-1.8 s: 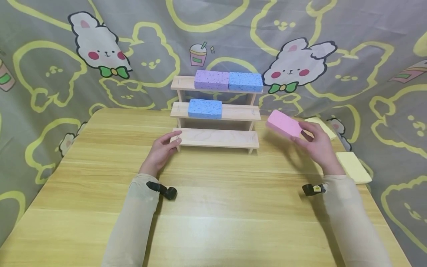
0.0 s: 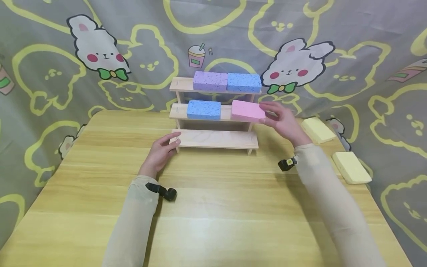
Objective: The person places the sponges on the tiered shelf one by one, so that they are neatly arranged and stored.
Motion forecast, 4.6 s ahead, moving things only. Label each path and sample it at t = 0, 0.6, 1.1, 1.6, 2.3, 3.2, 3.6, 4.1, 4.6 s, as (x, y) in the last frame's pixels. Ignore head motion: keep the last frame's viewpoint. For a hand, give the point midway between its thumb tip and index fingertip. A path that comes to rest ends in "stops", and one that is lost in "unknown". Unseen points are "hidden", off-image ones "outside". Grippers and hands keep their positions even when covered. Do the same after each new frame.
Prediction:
yellow sponge: (351, 168) (351, 168) (351, 168) (351, 168) (351, 168) (349, 166) (350, 166) (346, 166) (337, 157)
right hand: (260, 113) (258, 110) (270, 111) (283, 118) (308, 136) (358, 163) (359, 171) (360, 171) (349, 164)

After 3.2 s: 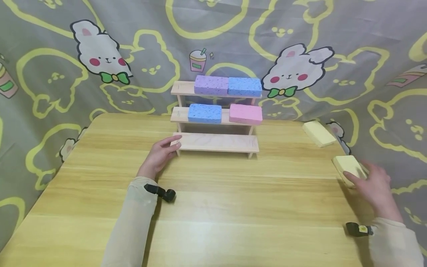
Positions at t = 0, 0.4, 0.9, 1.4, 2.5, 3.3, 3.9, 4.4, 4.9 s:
yellow sponge: (350, 169) (350, 169) (346, 170) (337, 161) (303, 153) (288, 147) (271, 146) (257, 144) (242, 145)
right hand: (358, 166) (360, 175) (361, 175) (350, 167) (318, 158) (301, 148) (284, 147) (270, 146) (254, 145)

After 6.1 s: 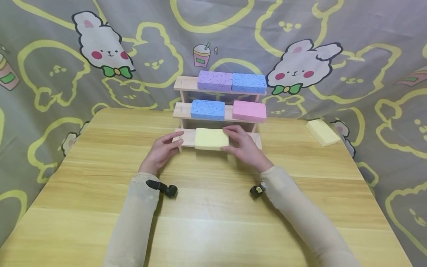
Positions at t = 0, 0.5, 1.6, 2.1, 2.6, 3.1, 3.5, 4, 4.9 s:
right hand: (222, 138) (216, 135) (238, 137) (252, 138) (270, 142) (297, 142) (318, 141) (334, 137) (333, 132)

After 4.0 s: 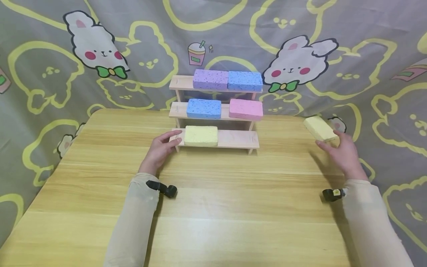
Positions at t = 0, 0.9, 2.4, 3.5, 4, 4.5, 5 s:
yellow sponge: (320, 129) (320, 129) (313, 131) (303, 137) (297, 138) (292, 138) (287, 141)
right hand: (331, 134) (330, 129) (327, 134) (320, 138) (313, 139) (307, 139) (301, 140)

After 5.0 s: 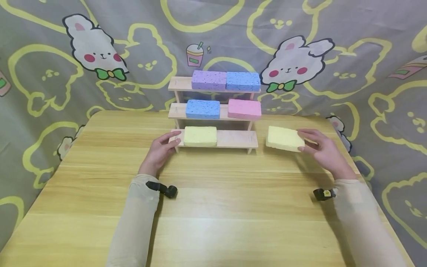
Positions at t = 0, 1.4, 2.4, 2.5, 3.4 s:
yellow sponge: (285, 139) (264, 138) (247, 139) (247, 139) (241, 137)
right hand: (300, 139) (279, 141) (261, 142) (261, 141) (255, 138)

